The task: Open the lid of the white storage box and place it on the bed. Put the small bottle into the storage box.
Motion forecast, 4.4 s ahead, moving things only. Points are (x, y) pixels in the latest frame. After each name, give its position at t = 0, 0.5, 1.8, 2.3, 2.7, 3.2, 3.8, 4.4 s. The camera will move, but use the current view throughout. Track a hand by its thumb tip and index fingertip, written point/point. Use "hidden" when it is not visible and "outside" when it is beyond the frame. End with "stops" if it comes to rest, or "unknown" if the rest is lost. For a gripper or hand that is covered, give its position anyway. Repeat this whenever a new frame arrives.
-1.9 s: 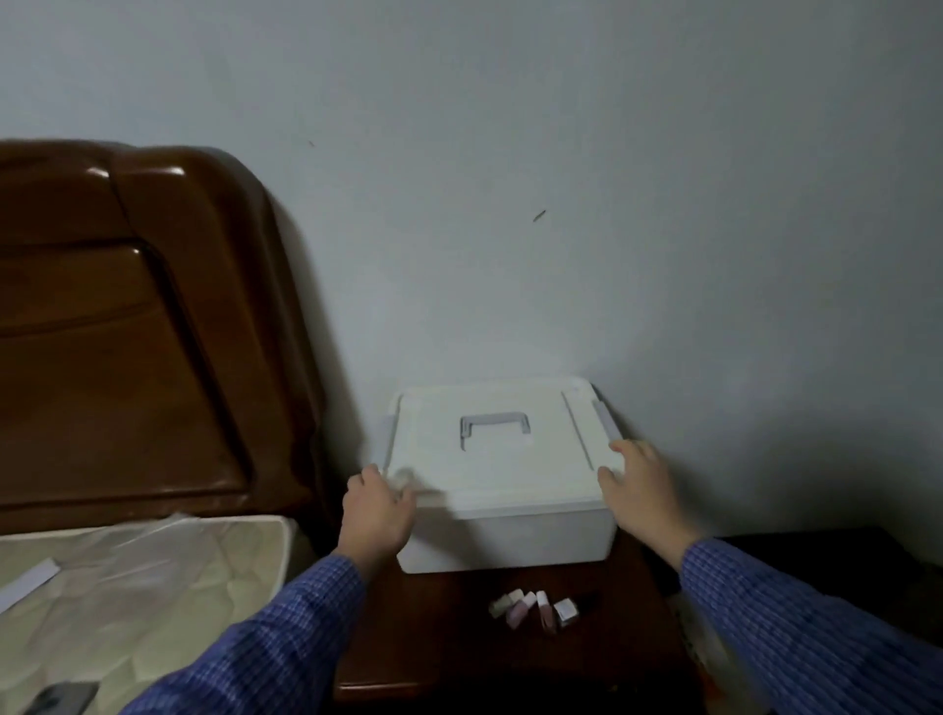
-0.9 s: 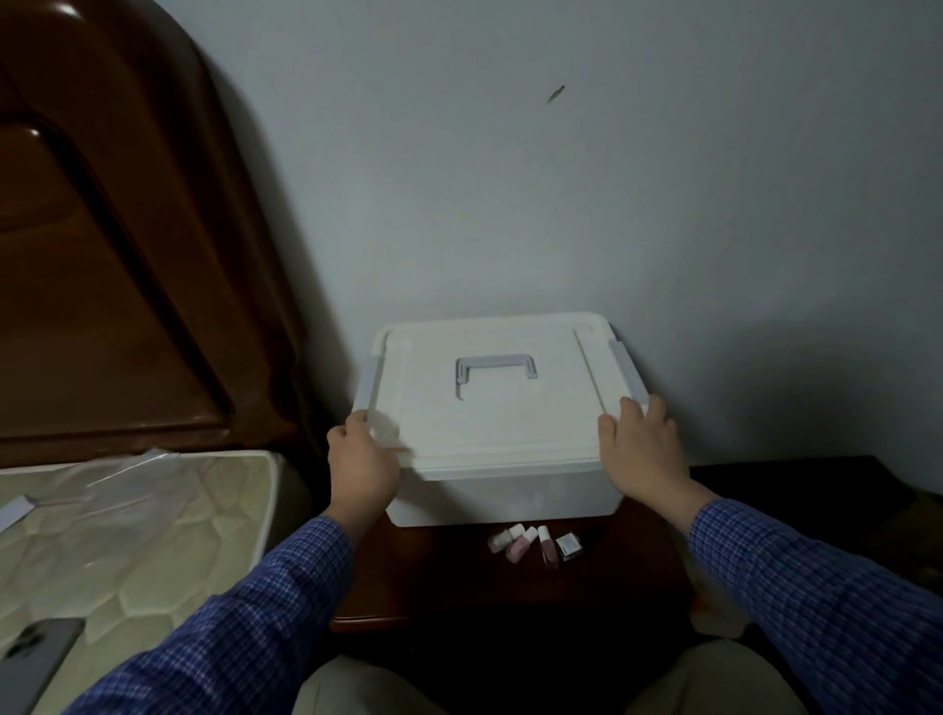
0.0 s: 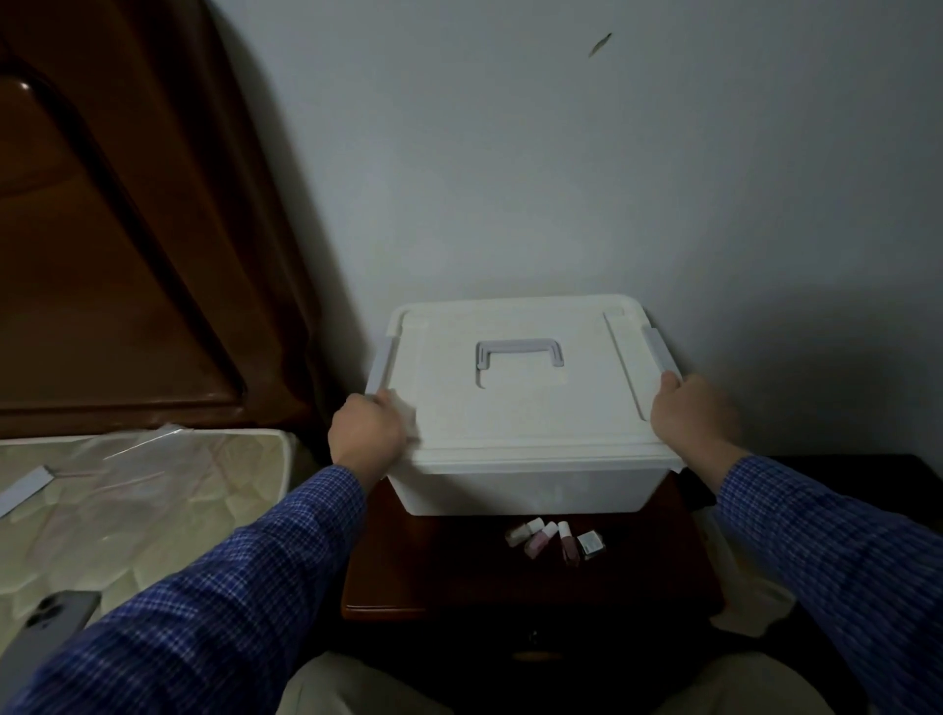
white storage box lid: (522, 377) (518, 377) (482, 222) (414, 386) (159, 532) outside (86, 584) (86, 584)
left hand: (379, 388)/(372, 412) (393, 395)/(368, 396) (218, 294)/(283, 306) (174, 396)/(207, 406) outside outside outside (537, 556)/(522, 548)
right hand: (678, 373)/(681, 398) (674, 374)/(680, 388) (747, 248)/(692, 276) (591, 318)/(556, 326) (293, 425)/(281, 437) (92, 541)/(126, 520) (236, 539)/(242, 536) (623, 565)/(623, 555)

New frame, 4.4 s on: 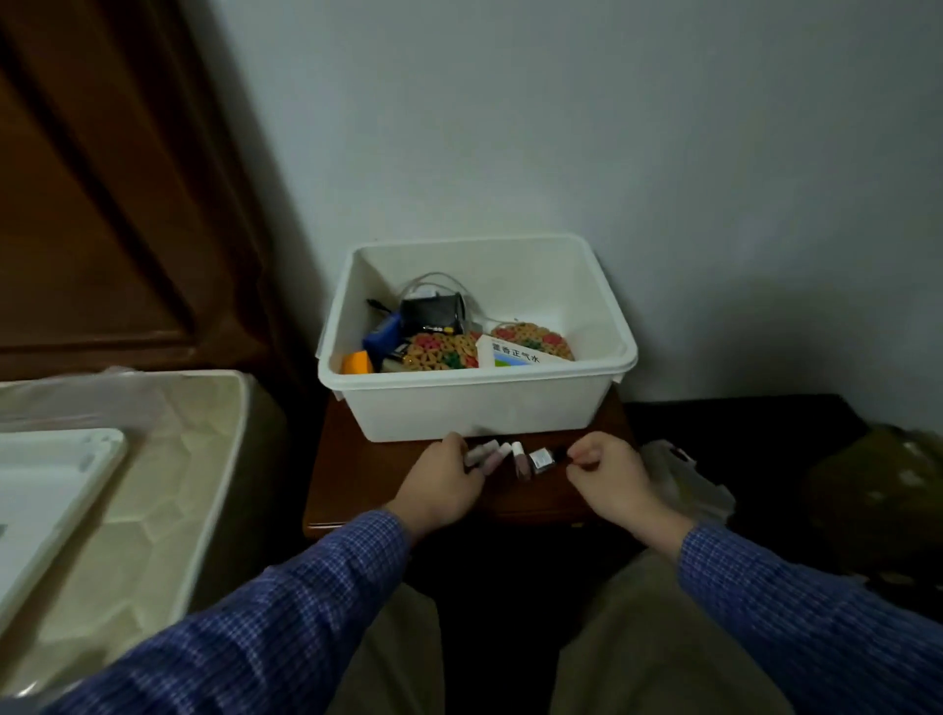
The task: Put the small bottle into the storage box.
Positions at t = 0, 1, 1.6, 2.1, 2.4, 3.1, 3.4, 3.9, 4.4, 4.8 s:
bunch of small nail polish bottles: (510, 458) (516, 456) (508, 447) (487, 445) (489, 441) (488, 448) (482, 448) (468, 362) (474, 275) (453, 271)
round woven flower mat: (530, 339) (530, 339) (530, 339) (530, 339) (530, 339) (530, 339) (530, 339) (526, 339) (522, 338) (503, 346)
left hand: (488, 465)/(474, 459) (489, 452)/(486, 437) (474, 450)/(487, 457) (465, 443)/(505, 448) (465, 410)/(517, 436) (477, 394)/(531, 452) (521, 497)/(525, 484) (493, 409)/(502, 382) (489, 302)/(491, 290) (475, 298)/(472, 283)
right hand: (568, 471)/(567, 461) (532, 459)/(537, 450) (513, 453)/(530, 458) (480, 447)/(486, 460) (470, 460)/(484, 459) (482, 423)/(479, 436) (482, 453)/(477, 433) (518, 320)/(508, 310) (515, 326)/(519, 342) (526, 335)/(525, 339)

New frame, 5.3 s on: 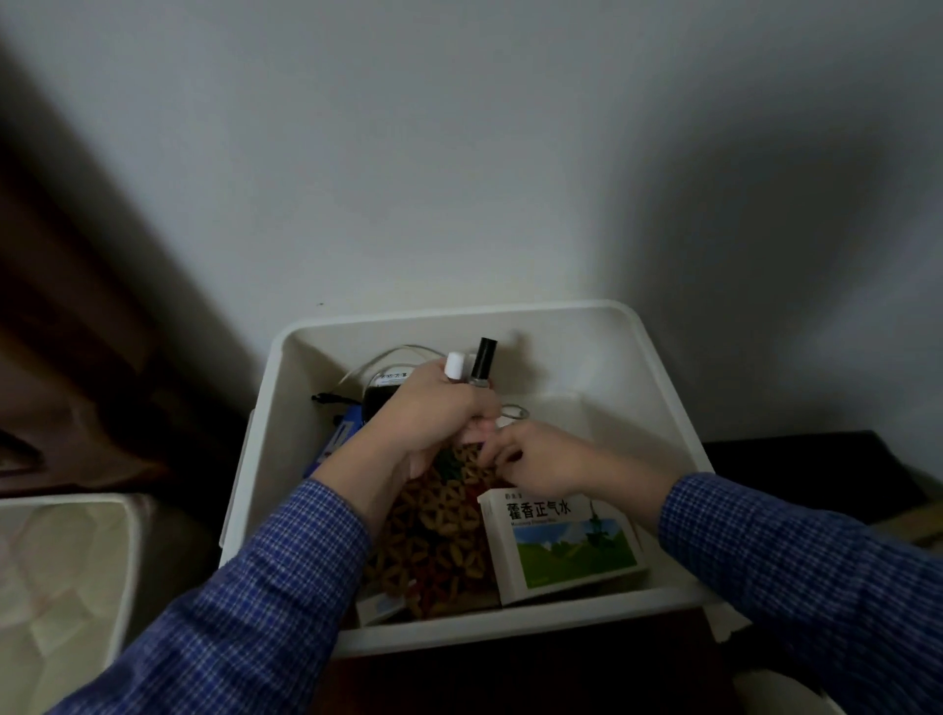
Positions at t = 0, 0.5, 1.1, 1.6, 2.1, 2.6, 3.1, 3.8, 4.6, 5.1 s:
bunch of small nail polish bottles: (470, 369) (507, 405) (504, 413) (543, 400) (551, 397) (547, 395) (555, 394) stops
round woven flower mat: (435, 523) (443, 513) (441, 508) (445, 495) (445, 483) (442, 476) (446, 472) (421, 432) stops
round woven flower mat: (494, 472) (526, 475) stops
left hand: (496, 418)/(492, 395) (508, 451)/(517, 438) (508, 459)/(526, 442) (520, 460)/(524, 429) (524, 460)/(527, 452) (521, 458)/(528, 445) (513, 465)/(528, 439) (491, 461)/(496, 465) (486, 465)/(509, 452) (490, 466)/(512, 452)
right hand: (502, 465)/(473, 467) (512, 376)/(505, 369) (495, 416)/(488, 409) (534, 395)/(539, 396) (544, 399)/(551, 407) (549, 392)/(556, 396) (562, 430)/(570, 395) (581, 414)/(567, 401) (567, 414)/(573, 418) (572, 398)/(562, 406)

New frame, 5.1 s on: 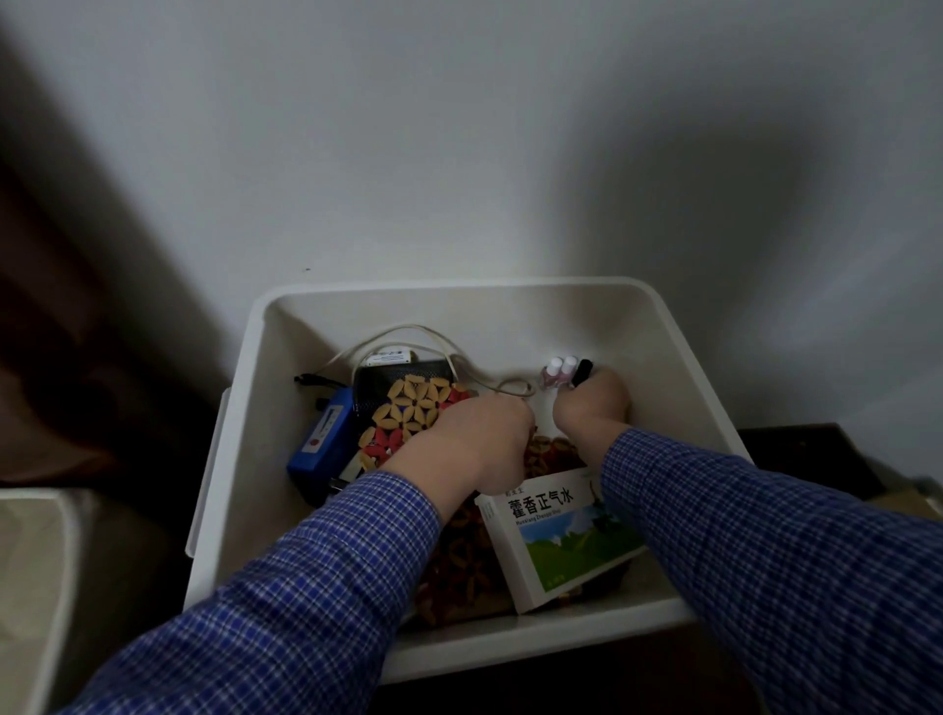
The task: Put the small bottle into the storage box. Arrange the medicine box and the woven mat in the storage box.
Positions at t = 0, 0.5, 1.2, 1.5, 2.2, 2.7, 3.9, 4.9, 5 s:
white and green medicine box: (564, 535) (564, 535) (564, 535) (564, 535) (573, 541) (587, 541) (468, 460) (238, 526) (246, 529)
round woven flower mat: (421, 423) (421, 422) (424, 426) (415, 435) (427, 524) (429, 523) (454, 551) stops
left hand: (499, 456)/(520, 441) (500, 456)/(521, 443) (492, 462)/(521, 424) (489, 446)/(483, 391) (484, 485)/(428, 401) (452, 468)/(444, 447) (382, 390)/(392, 366) (255, 387)/(237, 332) (285, 368)/(254, 314)
right hand: (579, 384)/(569, 393) (562, 401)/(564, 394) (564, 453)/(542, 453) (546, 456)/(545, 449) (574, 550)/(551, 501) (594, 549)/(558, 499) (515, 400)/(492, 451) (515, 427)/(506, 469) (513, 428)/(506, 469)

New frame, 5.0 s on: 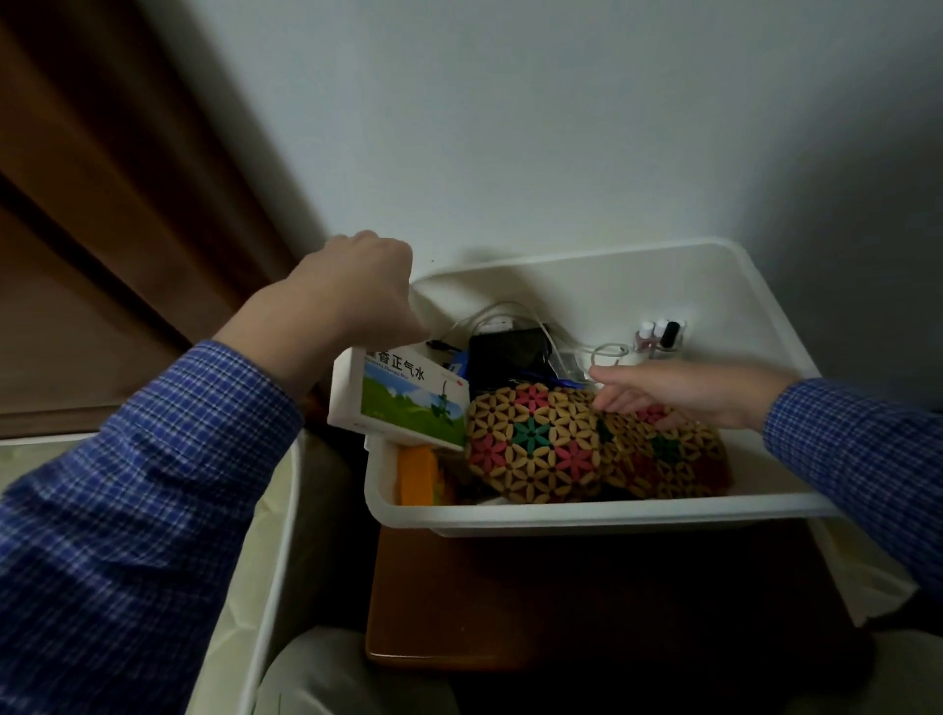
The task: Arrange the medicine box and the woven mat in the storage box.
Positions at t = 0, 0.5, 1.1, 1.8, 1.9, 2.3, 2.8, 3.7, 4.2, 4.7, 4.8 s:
white and green medicine box: (401, 395) (394, 369) stops
round woven flower mat: (532, 439) (550, 448) (542, 446) (568, 434) (563, 427) (543, 415) (539, 397) (548, 351) (530, 313) stops
round woven flower mat: (665, 450) (665, 450) (665, 450) (665, 450) (665, 450) (637, 438) (632, 442) (571, 380) (558, 337) stops
left hand: (418, 321)/(398, 288) (564, 433)/(551, 385) (546, 436)/(533, 379) (546, 352)/(548, 372) (570, 385)/(553, 386) (536, 395)/(536, 374) (530, 375)/(529, 364) (520, 335)/(529, 330) (503, 313)/(529, 306) (510, 320)/(533, 316) (506, 318)/(531, 315)
right hand: (591, 372)/(592, 413) (605, 420)/(598, 391) (632, 445)/(624, 398) (581, 408)/(567, 403) (571, 398)/(559, 397) (641, 435)/(636, 387) (624, 435)/(623, 406) (626, 356)/(614, 357) (608, 452)/(621, 383) (601, 457)/(603, 388) (603, 448)/(610, 386)

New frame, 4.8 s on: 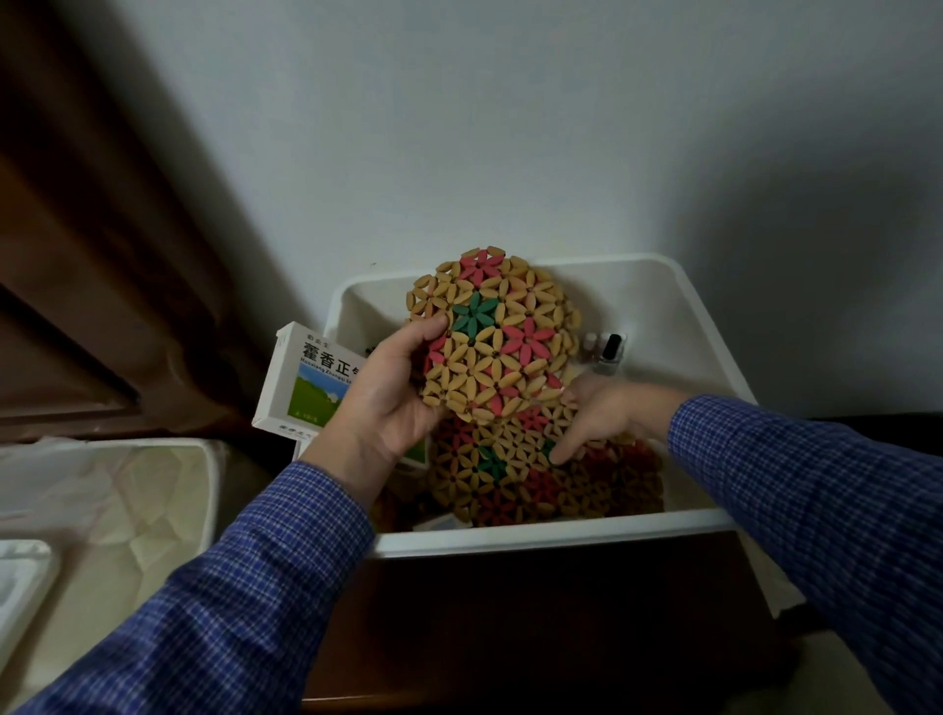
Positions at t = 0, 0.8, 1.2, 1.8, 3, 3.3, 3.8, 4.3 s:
round woven flower mat: (480, 321) (470, 320) (469, 319) (462, 334) (474, 351) (467, 335) stops
round woven flower mat: (508, 343) (487, 336) (485, 336) (472, 349) (483, 356) (477, 341) (482, 333) (483, 335)
round woven flower mat: (611, 476) (600, 454) (609, 450) (630, 425) (489, 316) (464, 309) (444, 311) (441, 320)
round woven flower mat: (498, 466) (522, 453) (525, 447) (525, 447) (525, 447) (525, 447) (549, 432) (590, 382)
left hand: (453, 327)/(480, 325) (437, 307)/(469, 312) (438, 307)/(471, 311) (444, 324)/(453, 321) (416, 293)/(468, 309) (445, 319)/(458, 314) (421, 332)/(449, 301) (416, 338)/(452, 303)
right hand: (549, 461)/(557, 397) (598, 445)/(584, 403) (621, 436)/(599, 402) (637, 407)/(629, 391) (525, 318)/(507, 311) (568, 255)/(569, 296) (585, 475)/(554, 441) (615, 342)/(636, 352)

